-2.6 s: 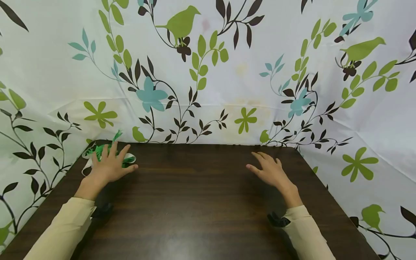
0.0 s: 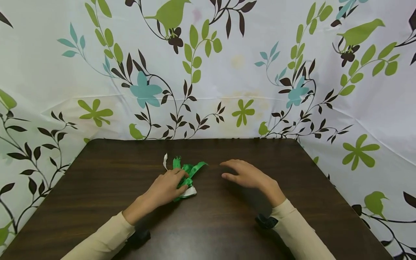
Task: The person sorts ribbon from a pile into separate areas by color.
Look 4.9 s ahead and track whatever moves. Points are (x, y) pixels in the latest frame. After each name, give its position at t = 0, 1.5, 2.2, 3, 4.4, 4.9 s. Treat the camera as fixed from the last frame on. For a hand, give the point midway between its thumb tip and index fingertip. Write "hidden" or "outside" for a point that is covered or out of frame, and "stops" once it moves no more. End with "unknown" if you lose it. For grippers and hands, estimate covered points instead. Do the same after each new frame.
bundle of green and white ribbons: (185, 179) (192, 195) (192, 196) (183, 193) stops
green satin ribbon: hidden (197, 175) (200, 171) (204, 153) (207, 144) (207, 136)
left hand: (185, 185) (190, 181) (188, 179) (176, 160) (162, 153) (143, 143)
right hand: (220, 172) (198, 178) (206, 174) (231, 149) (252, 138) (264, 134)

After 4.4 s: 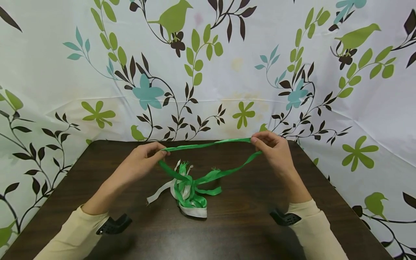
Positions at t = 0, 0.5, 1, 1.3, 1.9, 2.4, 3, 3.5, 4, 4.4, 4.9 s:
green satin ribbon: (208, 144) (208, 137) (208, 140) (207, 139) (199, 142) (197, 142) (192, 146) (190, 146) (191, 141) (193, 143) (195, 145)
left hand: (164, 154) (146, 144) (138, 149) (130, 148) (113, 139) (105, 135) (96, 138) (93, 143) (92, 142) (97, 145) (97, 142)
right hand: (252, 139) (264, 135) (269, 134) (267, 137) (258, 144) (267, 151) (283, 157) (287, 150) (283, 139) (278, 141) (281, 142)

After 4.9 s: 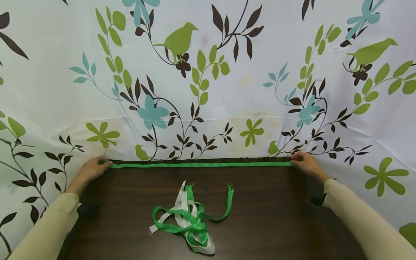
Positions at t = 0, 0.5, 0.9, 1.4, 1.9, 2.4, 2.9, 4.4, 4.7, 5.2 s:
green satin ribbon: (202, 165) (199, 167) (203, 172) (207, 172) (204, 165) (205, 166) (201, 166) (190, 173) stops
green satin ribbon: (212, 219) (212, 219) (212, 219) (212, 219) (212, 219) (212, 219) (207, 218) (200, 212) (201, 206) (199, 194)
left hand: (101, 163) (99, 166) (126, 178) (144, 178) (141, 186) (135, 187) (109, 172) (195, 191) (204, 207) (197, 195)
right hand: (293, 161) (291, 158) (274, 169) (241, 196) (216, 208) (208, 222) (213, 227) (212, 202) (216, 192) (228, 180)

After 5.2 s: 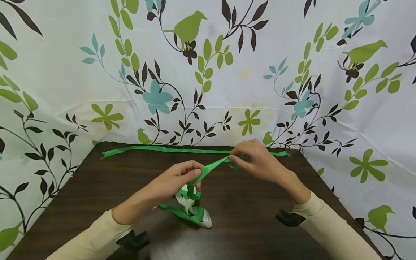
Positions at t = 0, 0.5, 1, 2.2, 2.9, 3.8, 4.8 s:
green satin ribbon: (203, 173) (206, 159) (210, 154) (210, 155) (207, 156) (199, 158) (193, 155)
left hand: (201, 174) (190, 171) (177, 169) (156, 159) (142, 154) (130, 151) (123, 152)
right hand: (229, 162) (248, 152) (265, 150) (273, 160) (272, 162) (263, 166) (256, 159)

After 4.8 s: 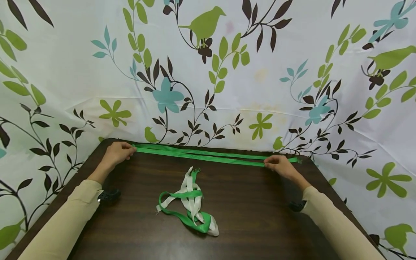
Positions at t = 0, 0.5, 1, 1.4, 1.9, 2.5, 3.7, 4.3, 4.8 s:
green satin ribbon: (176, 214) (176, 214) (176, 214) (176, 214) (176, 214) (176, 214) (177, 213) (177, 203) (186, 189)
left hand: (130, 151) (132, 150) (132, 151) (130, 148) (137, 140) (164, 153) (189, 181) (193, 191) (192, 189)
right hand: (265, 165) (264, 162) (264, 162) (271, 159) (271, 161) (240, 169) (200, 194) (208, 183) (222, 173)

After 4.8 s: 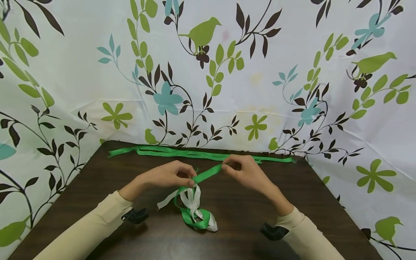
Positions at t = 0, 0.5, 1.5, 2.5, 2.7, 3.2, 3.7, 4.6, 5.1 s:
green satin ribbon: (185, 187) (202, 169) (201, 156) (211, 156) (211, 156) (216, 152) (218, 152) (215, 157) (209, 156)
left hand: (192, 186) (185, 174) (173, 163) (163, 169) (161, 168) (153, 159) (147, 155) (135, 149) (130, 146)
right hand: (220, 170) (233, 165) (267, 147) (290, 143) (298, 143) (313, 147) (316, 152) (303, 165) (291, 167)

